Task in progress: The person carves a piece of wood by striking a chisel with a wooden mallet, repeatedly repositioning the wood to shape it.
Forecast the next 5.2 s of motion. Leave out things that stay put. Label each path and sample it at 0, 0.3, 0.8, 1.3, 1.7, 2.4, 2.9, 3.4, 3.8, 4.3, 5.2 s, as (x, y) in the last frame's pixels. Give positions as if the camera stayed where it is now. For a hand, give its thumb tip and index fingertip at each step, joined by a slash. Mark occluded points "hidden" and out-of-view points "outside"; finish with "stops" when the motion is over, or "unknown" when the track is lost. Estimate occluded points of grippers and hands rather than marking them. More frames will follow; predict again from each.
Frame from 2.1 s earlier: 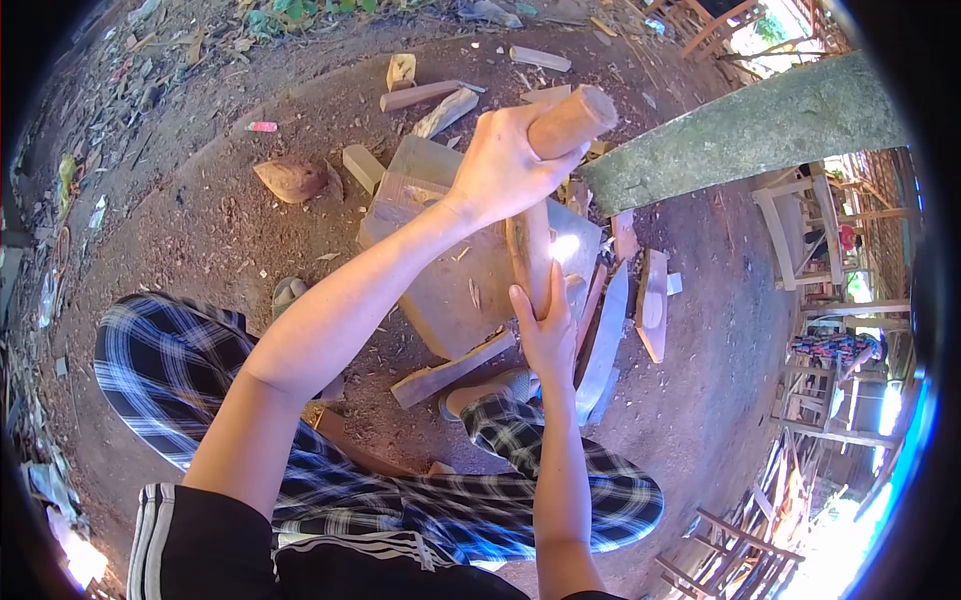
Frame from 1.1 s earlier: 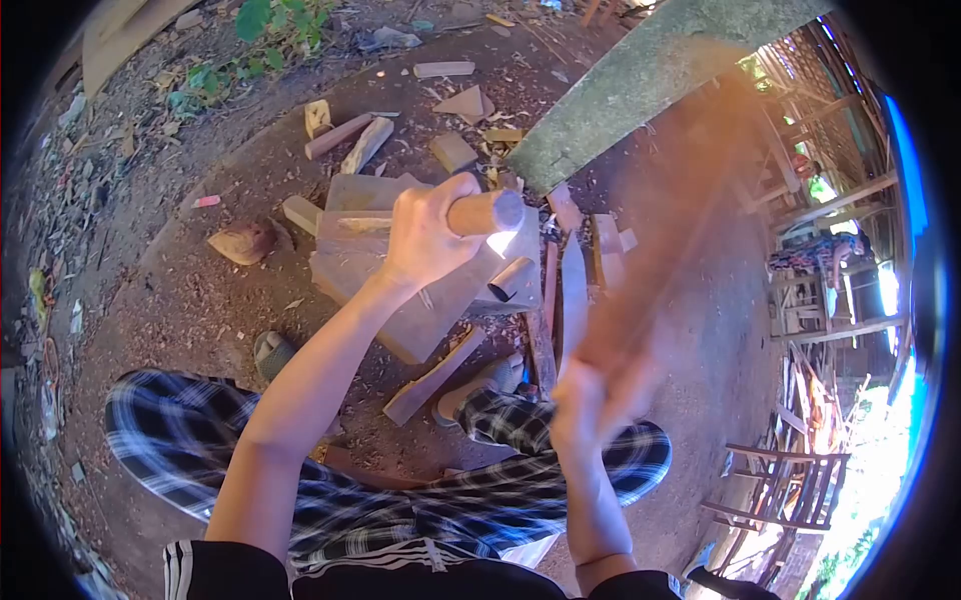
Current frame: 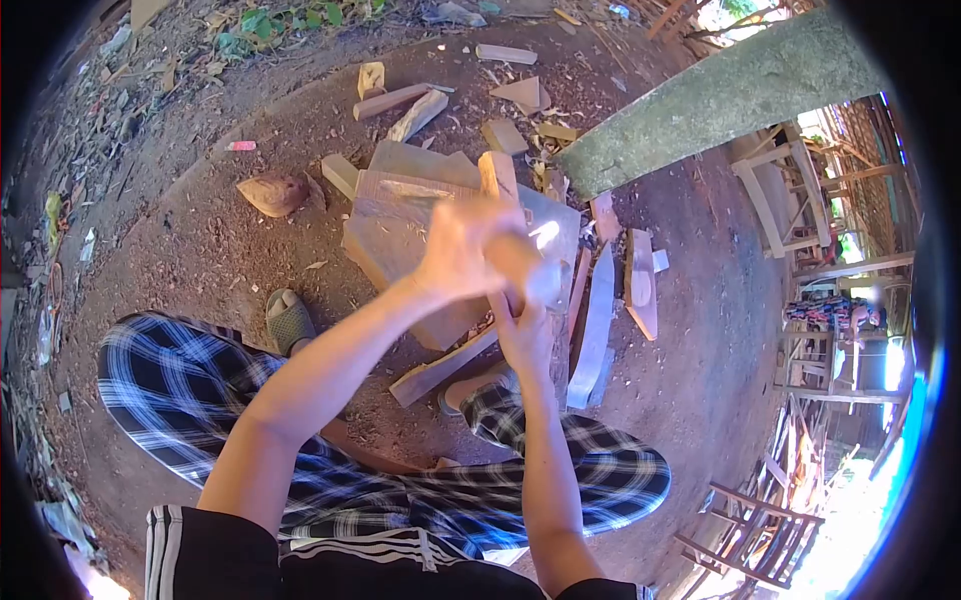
wooden-handled chisel: (503, 252) (407, 77) (497, 113) (488, 108) (529, 213) (526, 268) (531, 241) (471, 99) (484, 133) (510, 138) (535, 288)
wooden club mallet: (505, 232) (504, 234) (505, 238) (505, 236) (638, 209) (647, 249) (513, 233) (508, 234) (507, 236) (510, 247) (737, 330)
grooved wood workpiece: (428, 198) (428, 198) (428, 198) (428, 198) (428, 198) (428, 198) (423, 233) (434, 216) stops
left hand: (537, 236)/(508, 239) (463, 63)/(443, 76) (543, 125)/(526, 121) (533, 119)/(520, 105) (544, 224)/(536, 198) (534, 270)/(534, 247) (553, 255)/(547, 230) (532, 97)/(504, 113) (535, 126)/(518, 141) (550, 141)/(534, 137) (556, 302)/(560, 285)
right hand: (492, 294)/(527, 263) (493, 287)/(532, 260) (491, 287)/(532, 260) (493, 287)/(533, 261) (619, 267)/(614, 256) (594, 353)/(652, 306) (504, 290)/(523, 266) (498, 282)/(531, 260) (496, 284)/(534, 258) (496, 284)/(532, 261) (609, 431)/(658, 389)

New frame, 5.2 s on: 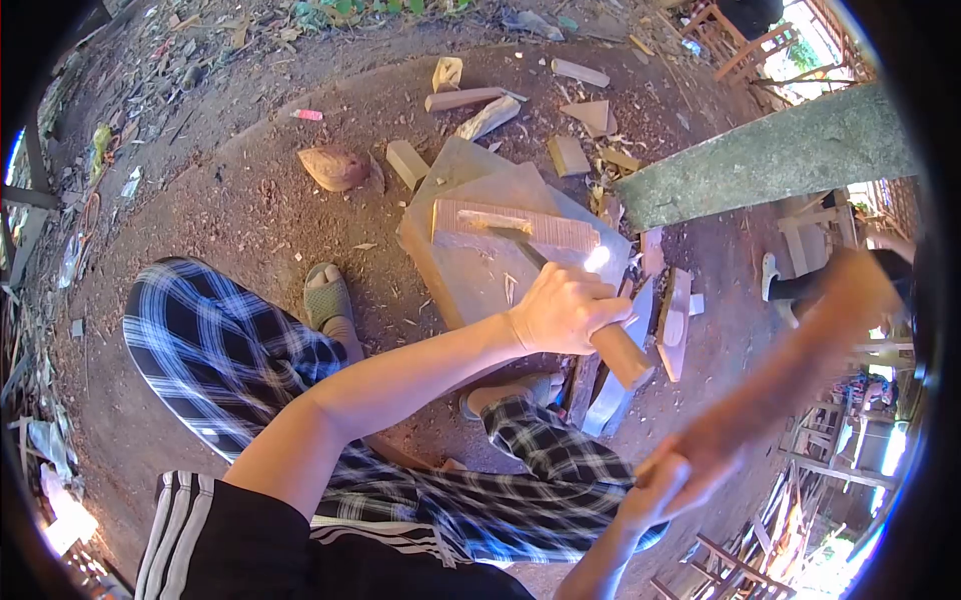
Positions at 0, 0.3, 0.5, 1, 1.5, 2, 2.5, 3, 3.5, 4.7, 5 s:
wooden-handled chisel: (589, 310) (575, 313) (575, 313) (489, 98) (588, 132) (593, 214) (621, 254) (599, 292) (564, 303) (602, 148) (617, 141)
wooden club mallet: (773, 382) (672, 335) (642, 294) (567, 246) (567, 253) (607, 267) (783, 337) (679, 314) (571, 234) (570, 256) (570, 256)
left hand: (605, 328)/(613, 312) (591, 331)/(596, 310) (603, 320)/(591, 302) (536, 81)/(525, 105) (625, 147)/(605, 152) (622, 231)/(625, 194) (624, 265)/(635, 245) (613, 304)/(616, 282) (600, 306)/(582, 290) (645, 168)/(629, 149) (656, 167)/(641, 139)
right hand: (641, 459)/(695, 426) (621, 419)/(664, 385) (627, 362)/(648, 341) (550, 294)/(593, 274) (549, 296)/(592, 277) (591, 289)/(610, 282) (623, 454)/(668, 489) (625, 407)/(682, 378) (561, 310)/(591, 284) (552, 292)/(593, 272) (554, 293)/(595, 270)

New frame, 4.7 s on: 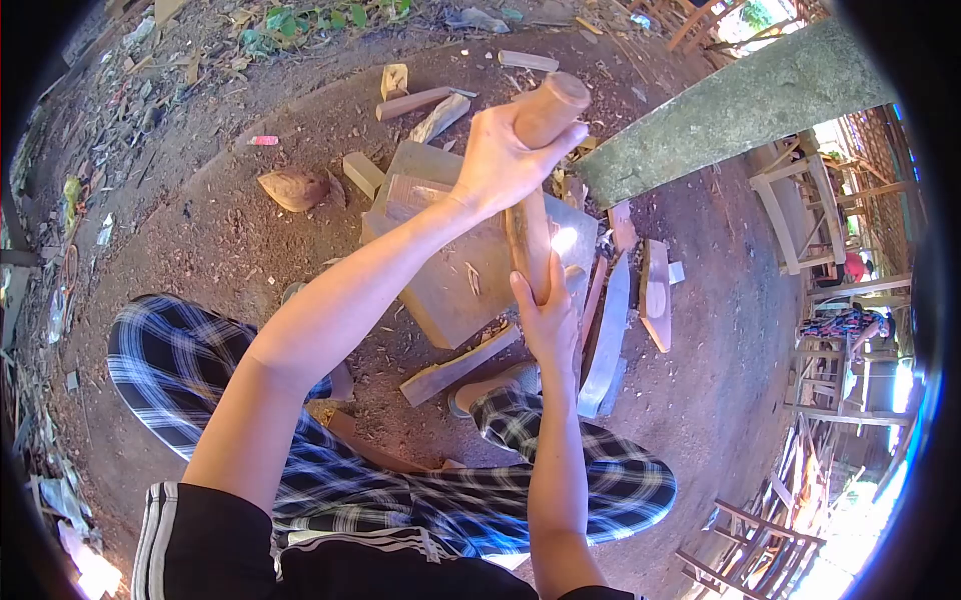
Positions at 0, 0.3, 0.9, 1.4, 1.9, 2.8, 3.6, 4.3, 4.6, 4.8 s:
wooden-handled chisel: (536, 124) (552, 116) (560, 146) (587, 254) (554, 300) (527, 307) (498, 117) (568, 147) (544, 145) (550, 166)
wooden club mallet: (529, 240) (529, 239) (786, 210) (689, 238) (722, 313) (537, 239) (535, 247) (537, 258) (538, 258) (544, 256)
left hand: (582, 136)/(564, 122) (594, 134)/(578, 110) (591, 159)/(580, 133) (591, 259)/(591, 239) (568, 295)/(559, 281) (561, 308)/(543, 298) (546, 123)/(529, 133) (602, 167)/(585, 157) (582, 162)/(574, 142) (587, 180)/(580, 153)
right hand: (515, 278)/(555, 252) (517, 278)/(557, 250) (666, 262)/(718, 235) (677, 356)/(717, 310) (642, 415)/(681, 387) (534, 313)/(560, 292) (522, 301)/(563, 272) (524, 301)/(564, 272) (522, 300)/(565, 272) (541, 292)/(575, 269)

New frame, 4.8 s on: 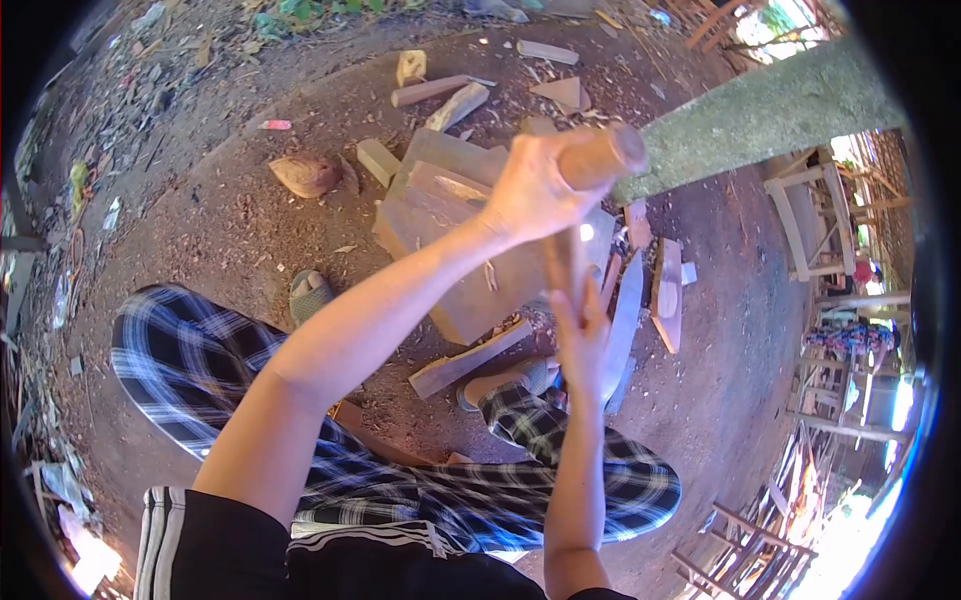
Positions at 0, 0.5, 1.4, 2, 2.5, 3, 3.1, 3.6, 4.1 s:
wooden-handled chisel: (578, 165) (592, 212) (603, 251) (571, 306) (515, 313) (517, 77) (520, 79) (563, 127) (589, 179)
wooden club mallet: (565, 255) (726, 250) (686, 296) (553, 225) (550, 234) (551, 238) (550, 236) (551, 244) (556, 258)
left hand: (615, 182)/(609, 154) (601, 227)/(607, 198) (608, 259)/(608, 236) (600, 307)/(578, 294) (562, 338)/(535, 334) (570, 86)/(551, 97) (569, 89)/(551, 101) (610, 147)/(594, 136) (612, 198)/(609, 171)
right hand: (560, 292)/(594, 269) (690, 386)/(741, 348) (648, 417)/(709, 385) (546, 316)/(575, 288) (544, 304)/(578, 262) (537, 290)/(580, 259) stops

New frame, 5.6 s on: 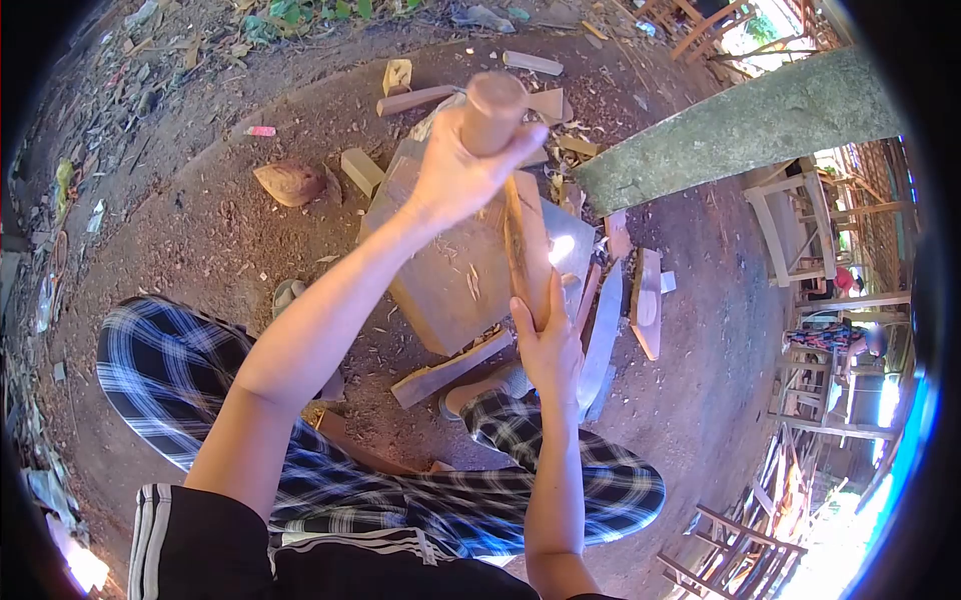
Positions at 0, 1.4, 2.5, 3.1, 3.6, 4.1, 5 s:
wooden-handled chisel: (485, 132) (530, 149) (600, 141) (597, 119) (588, 119) (596, 124) (617, 166)
wooden club mallet: (526, 247) (525, 270) (525, 275) (525, 276) (525, 275) (555, 276) (772, 219)
grooved wood workpiece: (463, 214) (463, 214) (463, 214) (463, 214) (463, 214) (478, 231) (476, 227)
left hand: (548, 141)/(515, 149) (562, 163)/(544, 117) (623, 161)/(618, 135) (627, 146)/(606, 116) (617, 144)/(598, 112) (615, 142)/(603, 113) (617, 183)/(619, 159)
right hand: (517, 302)/(558, 276) (518, 333)/(557, 299) (518, 335)/(556, 304) (517, 334)/(556, 304) (518, 334)/(555, 303) (565, 322)/(569, 304) (746, 250)/(742, 231)

